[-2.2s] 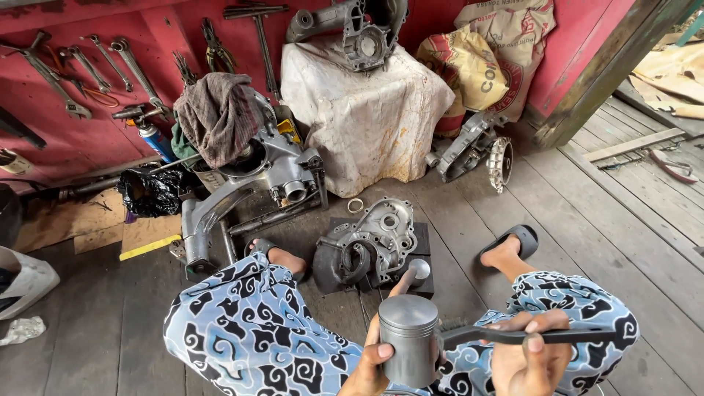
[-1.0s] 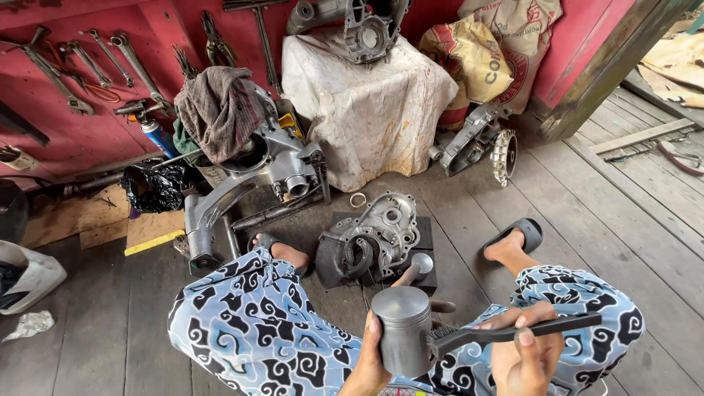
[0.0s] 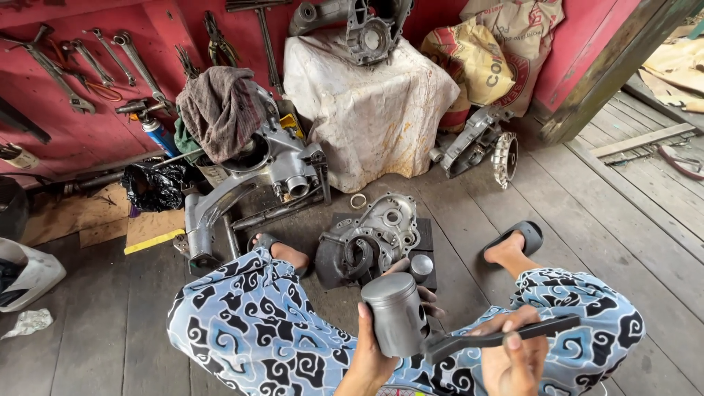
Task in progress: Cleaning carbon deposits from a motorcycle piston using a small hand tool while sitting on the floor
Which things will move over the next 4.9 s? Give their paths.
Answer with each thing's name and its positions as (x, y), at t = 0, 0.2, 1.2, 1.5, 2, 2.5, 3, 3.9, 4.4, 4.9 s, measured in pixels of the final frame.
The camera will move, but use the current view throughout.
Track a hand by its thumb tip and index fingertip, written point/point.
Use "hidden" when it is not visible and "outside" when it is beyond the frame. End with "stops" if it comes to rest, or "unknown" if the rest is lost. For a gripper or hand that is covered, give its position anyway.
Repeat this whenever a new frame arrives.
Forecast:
silver motorcycle piston: (395, 315) (393, 314) (404, 297) (404, 299) (401, 304) (404, 305) (405, 300) (403, 310) (411, 313) (412, 322)
small black wire brush: (500, 338) (496, 341) (506, 334) (498, 339) (510, 337) (515, 333) (508, 333) (512, 332) (501, 343) (524, 325)
left hand: (361, 299)/(405, 263) (357, 305)/(403, 263) (380, 296)/(394, 272) (381, 305)/(388, 286) (385, 316)/(383, 282) (391, 316)/(389, 275) (387, 300)/(396, 267) (369, 298)/(400, 270) (380, 303)/(410, 272) (379, 311)/(413, 279)
right hand: (512, 337)/(510, 329) (504, 339)/(503, 330) (513, 336)/(518, 327) (497, 341)/(501, 330) (509, 339)/(516, 330) (516, 335)/(521, 327) (514, 335)/(514, 331) (519, 333)/(519, 325) (510, 341)/(509, 331) (534, 325)/(535, 319)

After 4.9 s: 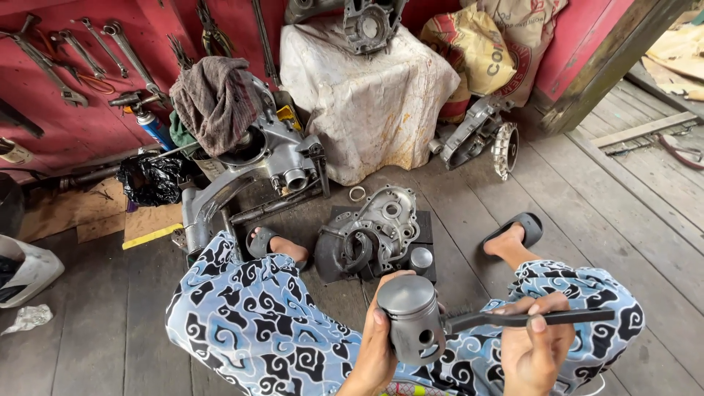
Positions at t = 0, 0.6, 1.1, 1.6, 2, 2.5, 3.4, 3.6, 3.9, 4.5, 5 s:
silver motorcycle piston: (412, 318) (416, 319) (419, 317) (410, 312) (395, 302) (386, 288) (325, 282) (326, 283) (331, 279) (357, 288) (374, 278)
small black wire brush: (526, 319) (527, 326) (510, 343) (505, 328) (476, 317) (417, 343) (346, 327) (338, 327) (341, 322) (360, 332) (378, 321)
left hand: (379, 308)/(413, 274) (384, 306)/(417, 276) (390, 305)/(422, 275) (382, 304)/(412, 273) (367, 301)/(396, 264) (357, 316)/(378, 264) (302, 288)/(319, 261) (302, 289)/(321, 262) (308, 284)/(330, 256) (333, 287)/(359, 261) (360, 283)/(361, 259)
right hand: (536, 319)/(536, 313) (536, 326)/(537, 318) (515, 342)/(517, 333) (511, 327)/(512, 320) (484, 316)/(483, 308) (407, 350)/(417, 343) (490, 205)/(507, 183) (578, 183)/(530, 176) (595, 174)/(526, 155) (483, 216)/(463, 203) (395, 338)/(408, 286)

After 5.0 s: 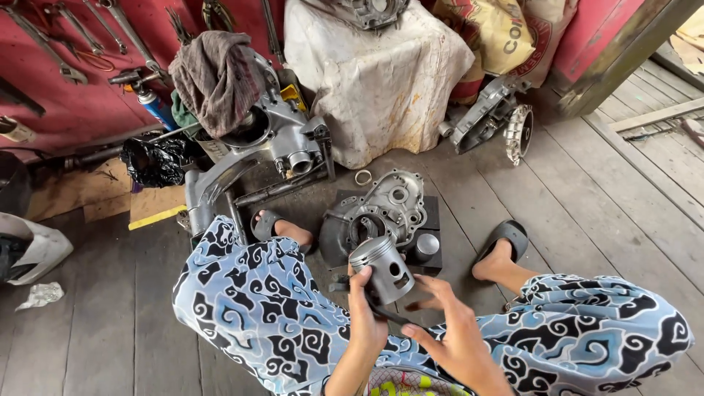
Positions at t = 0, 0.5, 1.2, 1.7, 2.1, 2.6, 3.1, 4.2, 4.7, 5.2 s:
silver motorcycle piston: (382, 270) (399, 269) (389, 280) (408, 289) (414, 293) (420, 307) (419, 302) (410, 296) (414, 291) (405, 287)
small black wire brush: (385, 312) (453, 309) (451, 311) (472, 321) (470, 322) (486, 317) (494, 295) (483, 300) (476, 309) (464, 311)
left hand: (367, 275)/(369, 250) (362, 285)/(385, 239) (370, 272)/(382, 255) (390, 274)/(407, 256) (415, 294)/(416, 261) (419, 305)/(426, 270) (420, 301)/(423, 266) (397, 281)/(411, 260) (403, 277)/(413, 257) (398, 274)/(405, 257)
right hand: (402, 331)/(417, 279) (453, 318)/(451, 308) (427, 314)/(447, 316) (438, 325)/(470, 324) (441, 323)/(470, 318) (465, 313)/(488, 314) (468, 297)/(487, 302) (452, 303)/(476, 305) (448, 313)/(476, 310) (433, 319)/(463, 317)

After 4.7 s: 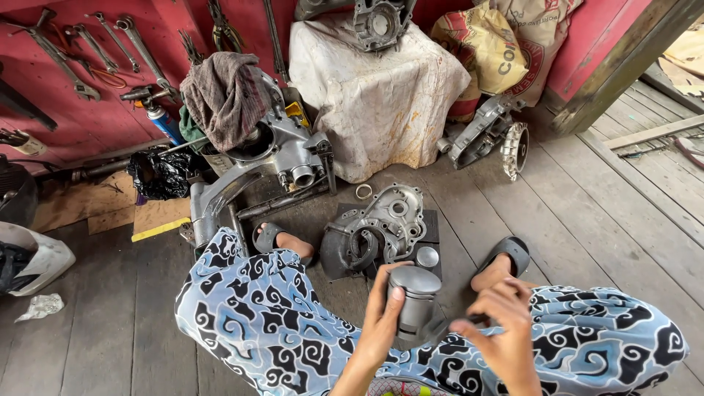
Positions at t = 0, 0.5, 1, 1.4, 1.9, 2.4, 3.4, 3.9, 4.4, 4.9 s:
silver motorcycle piston: (411, 301) (403, 297) (410, 306) (409, 311) (415, 314) (414, 307) (416, 311) (421, 316) (421, 315) (416, 304)
left hand: (401, 288)/(410, 268) (396, 285)/(402, 268) (388, 285)/(409, 272) (386, 281)/(413, 277) (394, 288)/(414, 276) (413, 306)/(413, 271) (415, 307)/(415, 277) (418, 309)/(418, 280) (418, 307)/(417, 279) (403, 287)/(414, 265)
right hand: (445, 324)/(473, 321) (431, 330)/(460, 328) (445, 315)/(469, 316) (444, 318)/(469, 323) (453, 313)/(472, 317) (449, 327)/(476, 329) unknown

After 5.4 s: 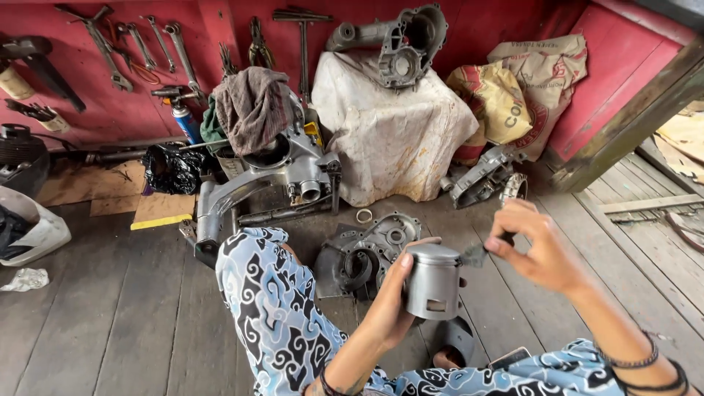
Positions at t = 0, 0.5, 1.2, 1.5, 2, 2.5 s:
silver motorcycle piston: (432, 282) (424, 294) (438, 327) (441, 322) (426, 306) (385, 275)
small black wire brush: (497, 239) (493, 253) (530, 270) (515, 278) (504, 283) (459, 258)
left hand: (409, 253)/(437, 239) (416, 284)/(427, 251) (426, 301)/(447, 275) (429, 298)/(448, 273) (413, 282)/(430, 252) (365, 252)/(388, 227)
right hand: (483, 242)/(504, 245) (465, 275)/(491, 260) (490, 298)/(515, 286) (477, 312)/(507, 293) (469, 301)/(494, 289) (420, 275)/(453, 265)

